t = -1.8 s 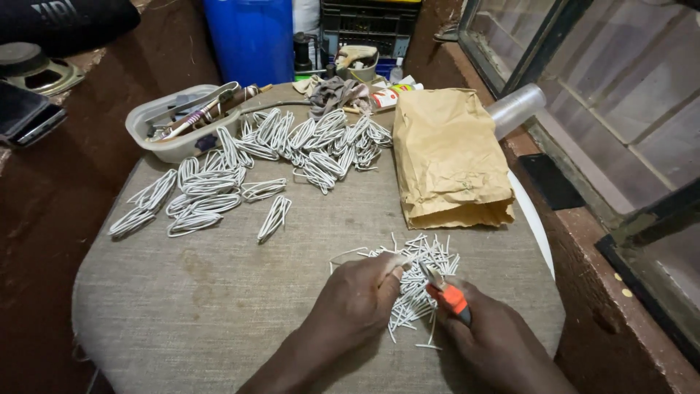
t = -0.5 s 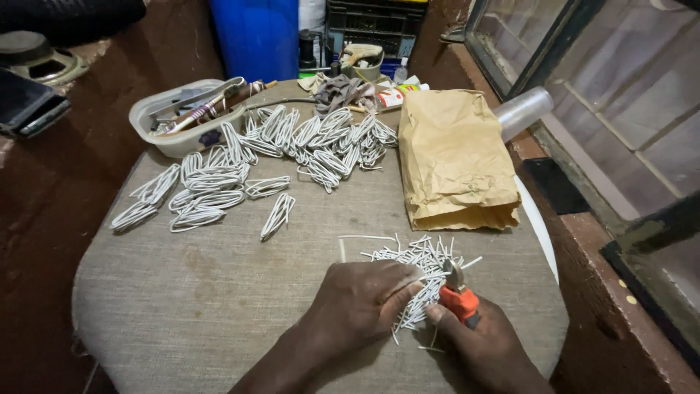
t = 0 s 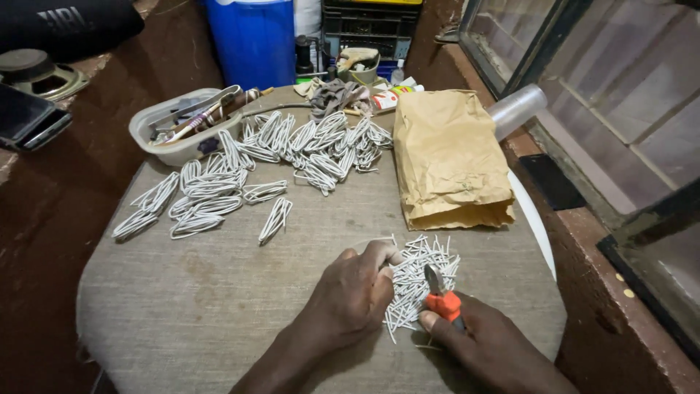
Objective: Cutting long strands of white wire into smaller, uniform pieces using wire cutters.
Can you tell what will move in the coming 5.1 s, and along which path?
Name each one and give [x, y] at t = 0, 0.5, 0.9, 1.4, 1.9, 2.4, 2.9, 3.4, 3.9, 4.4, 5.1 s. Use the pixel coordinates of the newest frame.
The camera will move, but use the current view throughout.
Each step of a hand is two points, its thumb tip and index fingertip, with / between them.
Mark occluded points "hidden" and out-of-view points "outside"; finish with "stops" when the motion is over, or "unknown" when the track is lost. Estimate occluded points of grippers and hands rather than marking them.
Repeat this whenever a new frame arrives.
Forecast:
orange-handled wire cutters: [443, 303] [437, 296] [432, 301] [428, 287] [433, 282] [441, 284] [440, 283] [432, 291] [425, 287] [440, 282] [455, 279]
single white wire strand: [386, 243] [394, 259] [379, 264] [383, 262] [388, 262] [405, 261] [376, 261] [393, 255] [398, 261] [404, 269] [398, 252]
left hand: [388, 275]/[397, 261] [394, 265]/[394, 262] [396, 258]/[400, 273] [394, 259]/[399, 263] [398, 266]/[407, 262] [404, 265]/[415, 265] [389, 251]/[389, 283] [398, 259]/[397, 273] [402, 268]/[398, 274] [398, 270]/[410, 283] [395, 259]/[406, 262]
right hand: [426, 316]/[423, 319] [432, 324]/[446, 319] [423, 320]/[429, 323] [424, 309]/[425, 327] [425, 303]/[420, 282] [425, 308]/[419, 280] [427, 295]/[439, 305] [429, 318]/[424, 326] [417, 311]/[408, 311] [433, 303]/[413, 315] [439, 287]/[441, 292]

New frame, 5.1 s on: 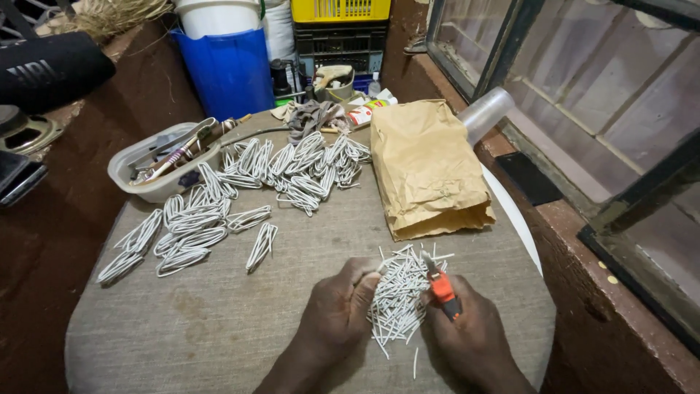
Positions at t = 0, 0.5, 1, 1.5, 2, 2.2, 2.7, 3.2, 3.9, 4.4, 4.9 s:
orange-handled wire cutters: [441, 288] [420, 310] [418, 315] [419, 312] [416, 306] [418, 299] [418, 297] [422, 303] [431, 312] [413, 306] [421, 304]
single white wire strand: [380, 268] [387, 281] [390, 285] [389, 291] [389, 287] [386, 281] [388, 277] [385, 299] [372, 285] [368, 296] [385, 284]
left hand: [377, 276]/[390, 277] [384, 288]/[385, 289] [386, 290]/[387, 291] [391, 297]/[387, 305] [391, 289]/[379, 306] [391, 289]/[383, 300] [386, 282]/[386, 291] [373, 311]/[397, 258] [372, 294]/[377, 242] [375, 296]/[375, 272] [388, 294]/[385, 295]
right hand: [426, 297]/[429, 302] [408, 332]/[432, 351] [410, 345]/[409, 346] [409, 334]/[400, 308] [397, 323]/[402, 330] [411, 315]/[414, 310] [399, 311]/[391, 320] [409, 337]/[384, 321] [424, 336]/[413, 300] [402, 324]/[401, 287] [402, 320]/[384, 306]

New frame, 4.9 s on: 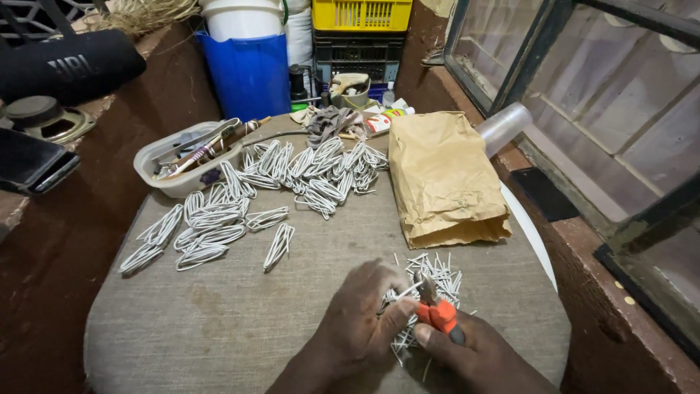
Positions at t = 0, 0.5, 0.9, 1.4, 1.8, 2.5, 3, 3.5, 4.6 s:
orange-handled wire cutters: [437, 314] [437, 317] [435, 317] [436, 325] [431, 331] [395, 358] [433, 367] stops
single white wire strand: [405, 292] [400, 288] [402, 287] [386, 276] [380, 269] [378, 260] [400, 289] [407, 294] [426, 328]
left hand: [409, 302]/[403, 303] [401, 293]/[398, 298] [400, 296]/[399, 297] [369, 263]/[396, 290] [369, 254]/[388, 284] [372, 271]/[394, 281] [398, 291]/[397, 314] [405, 294]/[418, 279] [431, 338]/[442, 343]
right hand: [417, 330]/[397, 314] [426, 342]/[407, 354] [408, 337]/[395, 310] [421, 348]/[414, 331] [420, 357]/[411, 346] [403, 369]/[408, 352] [404, 295]/[408, 311] [413, 298]/[415, 329] [435, 326]/[433, 314]

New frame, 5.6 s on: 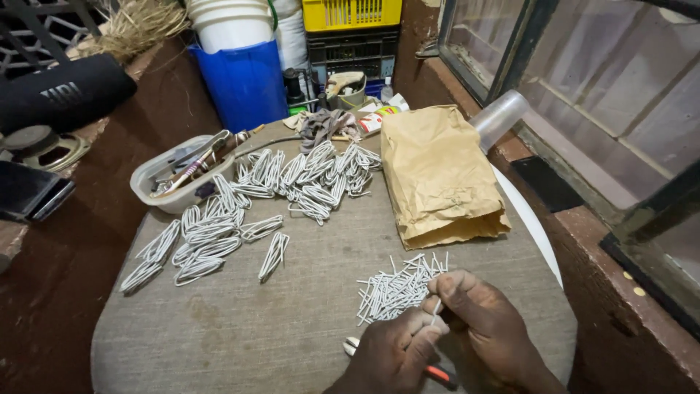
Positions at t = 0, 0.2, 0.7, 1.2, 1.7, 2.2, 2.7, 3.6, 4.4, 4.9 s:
orange-handled wire cutters: [421, 370] [421, 370] [421, 370] [421, 370] [381, 363] [422, 334] [441, 324] [431, 312] [433, 321] [429, 322]
single white wire strand: [436, 311] [434, 309] [413, 299] [390, 283] [372, 276] [370, 277] [380, 289] [383, 288] [397, 296] [404, 296]
left hand: [439, 329]/[443, 338] [435, 332]/[432, 342] [407, 303]/[406, 316] [381, 303]/[414, 285] [366, 285]/[375, 268] [370, 281]/[381, 268] [382, 300]/[390, 264] [380, 285]/[398, 281] [405, 302]/[403, 313] [400, 300]/[400, 309]
right hand: [445, 281]/[433, 291] [435, 279]/[427, 292] [422, 307]/[420, 303] [437, 270]/[422, 274] outside/[413, 360] [433, 370]/[418, 354] [451, 360]/[438, 348] [438, 344]/[430, 336] [419, 340]/[424, 320] [419, 345]/[408, 351]

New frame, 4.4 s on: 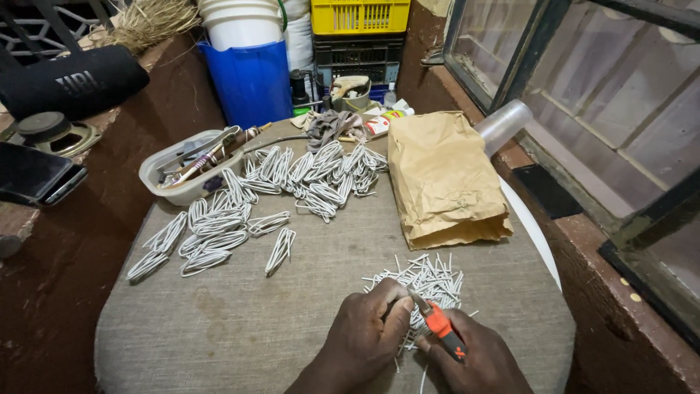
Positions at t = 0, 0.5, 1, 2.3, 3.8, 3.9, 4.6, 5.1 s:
orange-handled wire cutters: [437, 321] [434, 320] [428, 337] [516, 311] hidden [491, 308] stops
folded white wire bundle: [280, 251] [280, 251] [280, 251] [280, 251] [328, 252] [346, 273] [376, 351] [389, 363]
left hand: [410, 301]/[408, 312] [406, 299]/[405, 309] [382, 298]/[407, 273] outside/[432, 298] [331, 264]/[335, 243] [351, 281]/[357, 265] [380, 360]/[383, 344] [389, 374]/[400, 345]
right hand: [421, 340]/[426, 321] [422, 344]/[410, 351] [436, 380]/[411, 384] [503, 331]/[483, 302] unknown

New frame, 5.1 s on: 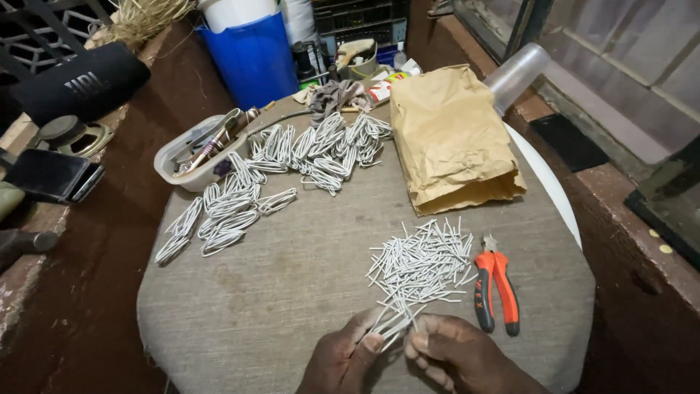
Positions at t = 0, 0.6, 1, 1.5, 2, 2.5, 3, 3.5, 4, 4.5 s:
folded white wire bundle: [390, 326] [404, 335] [399, 314] [383, 299] [379, 307] [379, 324] [367, 326] [362, 319] [361, 307] [359, 307]
left hand: [379, 335]/[394, 308] [391, 342]/[413, 322] [401, 333]/[392, 281] [376, 300]/[394, 285] [372, 304]/[384, 295] [382, 300]/[395, 331] [365, 299]/[381, 328] [370, 297]/[370, 330] [370, 288]/[369, 319] [373, 293]/[367, 322]
right hand: [412, 337]/[411, 359] [424, 318]/[431, 367] [446, 299]/[424, 326] [409, 335]/[386, 342] [416, 310]/[405, 312] [449, 311]/[437, 344] [432, 327]/[433, 361] [422, 329]/[415, 365] [421, 325]/[420, 392] [411, 335]/outside

